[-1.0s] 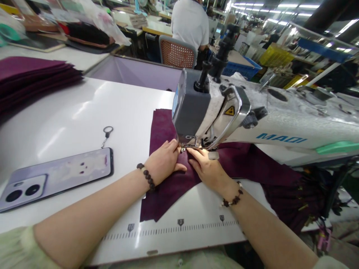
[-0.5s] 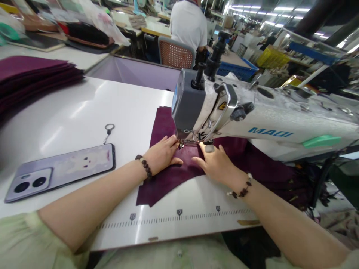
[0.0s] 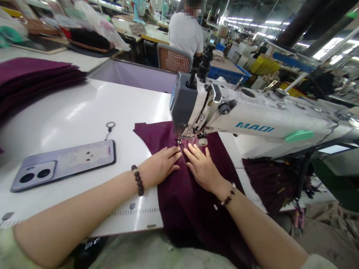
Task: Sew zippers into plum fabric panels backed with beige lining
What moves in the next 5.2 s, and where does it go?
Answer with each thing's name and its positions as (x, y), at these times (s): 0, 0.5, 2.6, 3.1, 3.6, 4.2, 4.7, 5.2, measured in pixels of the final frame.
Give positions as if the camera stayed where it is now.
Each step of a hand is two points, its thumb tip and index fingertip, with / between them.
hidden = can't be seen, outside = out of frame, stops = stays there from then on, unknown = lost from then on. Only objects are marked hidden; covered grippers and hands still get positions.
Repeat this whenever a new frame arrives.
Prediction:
plum fabric panel with zipper: (190, 185) (186, 184) (184, 195) (200, 187) (197, 204) (195, 186) (190, 205) (188, 207)
left hand: (179, 166)/(181, 154) (176, 172)/(181, 159) (203, 251)/(197, 230) (175, 230)/(184, 219) (182, 243)/(175, 230) (185, 226)/(178, 226) (169, 218)/(170, 220) (179, 225)/(184, 193)

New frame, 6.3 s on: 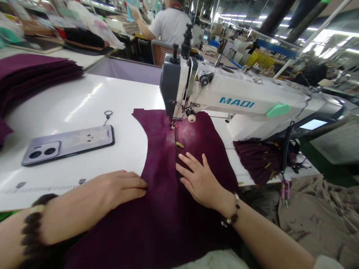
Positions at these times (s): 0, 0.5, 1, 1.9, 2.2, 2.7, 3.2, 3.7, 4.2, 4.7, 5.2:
plum fabric panel with zipper: (175, 176) (178, 173) (176, 160) (177, 157) (177, 156) (176, 156) (175, 151) (174, 149) (176, 147) (176, 147) (176, 140)
left hand: (127, 186)/(149, 197) (174, 198)/(177, 171) (173, 190)/(175, 172) (171, 193)/(175, 168) (169, 191)/(174, 166) (170, 190)/(174, 164) (171, 178)/(174, 156) (171, 166)/(173, 147) (171, 168)/(174, 148) (172, 167)/(175, 148) (173, 157)/(175, 141)
right hand: (184, 179)/(174, 167) (179, 197)/(177, 166) (178, 159)/(176, 144) (179, 158)/(176, 144) (178, 157)/(175, 144) (178, 155)/(175, 142) (176, 144)/(175, 133) (175, 135)/(175, 127) (179, 146)/(176, 135) (179, 145)/(176, 134) (177, 137)/(176, 128)

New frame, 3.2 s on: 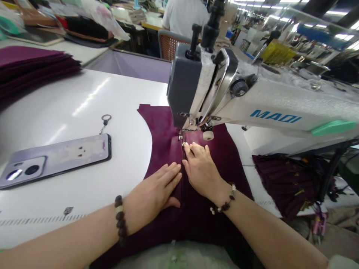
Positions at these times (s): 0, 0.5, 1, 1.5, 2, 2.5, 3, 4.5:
plum fabric panel with zipper: (183, 169) (183, 165) (184, 162) (185, 163) (184, 153) (185, 153) (185, 150) (185, 140)
left hand: (178, 203)/(182, 175) (178, 187)/(181, 163) (178, 190)/(182, 164) (180, 188)/(183, 164) (180, 176)/(183, 155) (181, 187)/(183, 166) (181, 183)/(184, 163) (179, 168)/(182, 153)
right hand: (185, 160)/(184, 144) (183, 148)/(184, 136) (188, 162)/(185, 147) (188, 161)/(184, 145) (186, 150)/(185, 137) (190, 158)/(185, 143) (189, 155)/(185, 141) (187, 143)/(182, 137)

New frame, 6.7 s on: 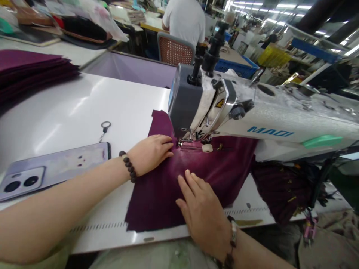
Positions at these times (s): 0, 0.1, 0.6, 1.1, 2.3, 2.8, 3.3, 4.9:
plum fabric panel with zipper: (196, 158) (200, 160) (201, 159) (200, 159) (200, 160) (198, 160) (199, 158) (174, 161)
left hand: (174, 152)/(173, 147) (179, 161)/(176, 151) (181, 173)/(178, 149) (182, 171)/(178, 150) (180, 172)/(182, 151) (180, 170)/(182, 151) (181, 166)/(182, 148) (161, 161)/(157, 141)
right hand: (182, 197)/(180, 177) (184, 194)/(178, 178) (187, 161)/(184, 147) (187, 160)/(182, 148) (187, 160)/(184, 148) (187, 159)/(184, 147) (186, 156)/(183, 145) (197, 157)/(197, 149)

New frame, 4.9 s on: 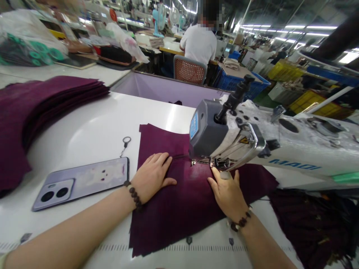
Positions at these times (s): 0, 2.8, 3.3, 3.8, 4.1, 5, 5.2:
beige lining piece: hidden hidden hidden (218, 203) (214, 197) (210, 207) (211, 205)

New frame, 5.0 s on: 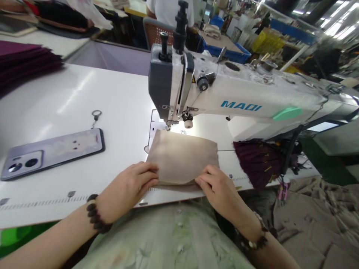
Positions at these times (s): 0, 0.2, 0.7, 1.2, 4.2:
beige lining piece: (181, 158) (182, 158) (187, 163) (191, 168) (189, 160)
left hand: (158, 182)/(159, 180) (152, 175)/(149, 179) (144, 169)/(162, 163) (167, 146)/(174, 140) (171, 191)/(175, 176)
right hand: (199, 179)/(201, 188) (197, 175)/(203, 184) (200, 179)/(186, 169) (175, 168)/(169, 153) (263, 142)/(258, 140)

